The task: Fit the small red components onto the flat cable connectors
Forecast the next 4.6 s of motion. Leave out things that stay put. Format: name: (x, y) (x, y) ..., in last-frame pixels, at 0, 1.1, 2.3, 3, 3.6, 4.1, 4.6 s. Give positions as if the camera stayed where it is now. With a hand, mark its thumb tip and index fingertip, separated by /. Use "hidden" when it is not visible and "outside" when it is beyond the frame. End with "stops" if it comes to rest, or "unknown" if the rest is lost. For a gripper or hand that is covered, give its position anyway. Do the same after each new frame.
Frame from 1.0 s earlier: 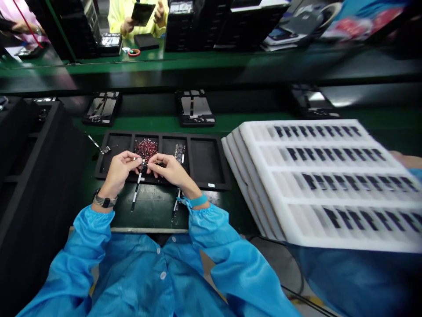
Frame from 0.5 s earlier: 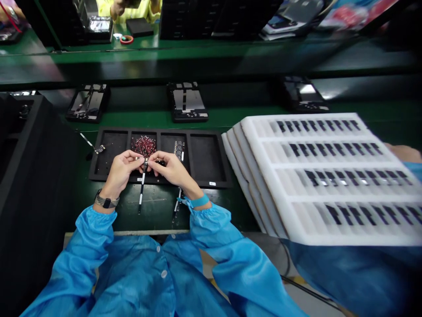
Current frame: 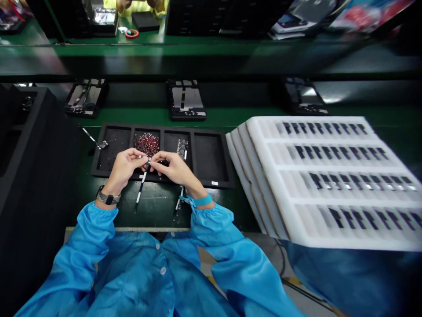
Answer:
black flat cable with white labels: (142, 185) (141, 184) (119, 161) (116, 162) (118, 164) (130, 170) (127, 151)
left hand: (153, 159)/(145, 157) (149, 160)/(146, 155) (106, 144)/(105, 139) (106, 144)/(105, 141) (111, 146)/(112, 140) (127, 154)/(125, 150) (129, 149)/(126, 144)
right hand: (149, 164)/(151, 166) (145, 163)/(151, 164) (152, 157)/(150, 155) (152, 157)/(146, 155) (146, 154)/(143, 154) (144, 158)/(144, 160) (138, 159)/(138, 163)

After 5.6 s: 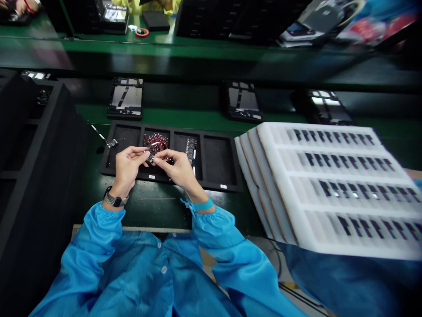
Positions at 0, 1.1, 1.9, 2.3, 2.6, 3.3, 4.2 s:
black flat cable with white labels: (153, 150) hidden (115, 93) (115, 93) (115, 93) hidden hidden
circuit board strip with flat cables: (191, 158) (191, 158) (192, 166) (190, 164) (201, 162) (139, 204) (133, 199)
right hand: (152, 159)/(153, 161) (172, 142)/(174, 141) (228, 128)/(229, 133) (222, 131)/(223, 135) (219, 132)/(222, 136) (204, 184)/(200, 185) (159, 181)/(161, 179)

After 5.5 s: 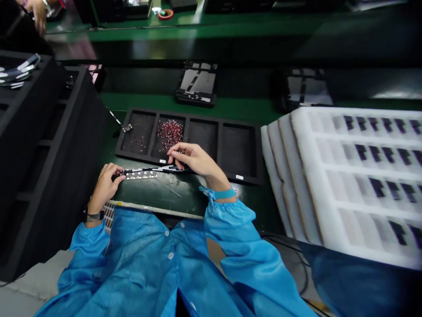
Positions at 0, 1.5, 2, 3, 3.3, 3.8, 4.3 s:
black flat cable with white labels: hidden (174, 166) (174, 172) (169, 178) (167, 178) (164, 158) (139, 115)
left hand: (124, 175)/(124, 174) (170, 149)/(171, 143) (172, 151)/(171, 148) (172, 156)/(172, 154) (172, 156)/(171, 154) (157, 141)/(157, 134) (120, 119)/(115, 116)
right hand: (169, 154)/(170, 156) (183, 141)/(183, 145) (173, 150)/(174, 153) (170, 157)/(173, 159) (170, 155)/(173, 158) (184, 138)/(186, 143) (167, 145)/(163, 144)

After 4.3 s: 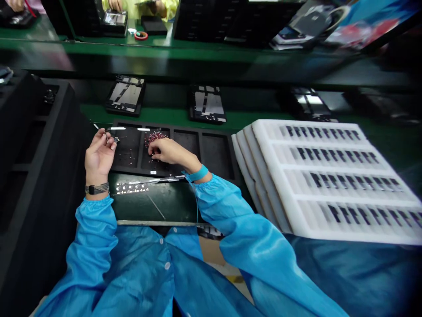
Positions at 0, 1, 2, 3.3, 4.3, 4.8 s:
black flat cable with white labels: (128, 129) (135, 133) (155, 140) hidden hidden hidden
left hand: (108, 134)/(102, 131) (118, 137)/(114, 133) (152, 149)/(143, 147) unknown
right hand: (155, 157)/(151, 156) (155, 151)/(154, 152) (152, 155)/(154, 159) (171, 144)/(171, 145) (164, 151)/(164, 154) (162, 152)/(162, 158)

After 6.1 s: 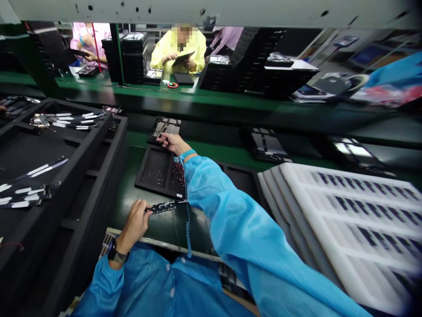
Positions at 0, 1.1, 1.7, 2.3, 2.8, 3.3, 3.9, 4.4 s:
circuit board strip with flat cables: (165, 206) (165, 205) (174, 207) stops
black flat cable with white labels: (162, 139) (193, 135) (193, 135) (193, 135) (193, 135) (193, 135) (193, 135) hidden
black flat cable with white labels: hidden (179, 199) (185, 191) (204, 218) (202, 217) (196, 221) (197, 223) (184, 174)
left hand: (149, 211)/(150, 213) (151, 211)/(146, 213) (164, 206)/(162, 199) (201, 196)/(201, 192) (202, 197)/(196, 192) (199, 199)/(195, 197) (199, 200)/(194, 197) (167, 163)/(163, 158)
right hand: (160, 133)/(163, 133) (207, 180)/(204, 182) (215, 178)/(212, 180) (216, 195)/(213, 197) (201, 195)/(200, 198) (199, 199)/(199, 202) (198, 200)/(197, 202) (182, 163)/(182, 161)

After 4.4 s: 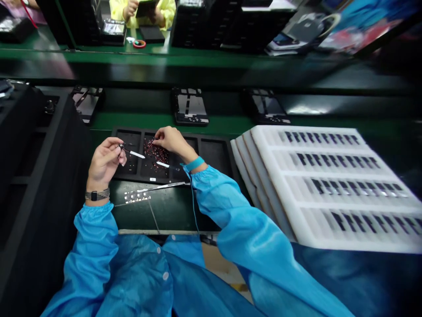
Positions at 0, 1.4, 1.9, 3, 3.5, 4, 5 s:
black flat cable with white labels: (146, 158) (130, 127) (154, 141) (154, 144) (158, 145) (136, 75) (145, 102)
left hand: (123, 149)/(121, 143) (115, 138)/(107, 138) (150, 152)/(143, 146) (155, 154)/(147, 150) (157, 155)/(147, 153) (144, 103)/(146, 101) (126, 202)/(125, 192)
right hand: (153, 143)/(153, 141) (159, 154)/(160, 156) (152, 160)/(153, 162) (153, 160)/(155, 163) (151, 160)/(153, 162) outside (357, 237)/(337, 215)

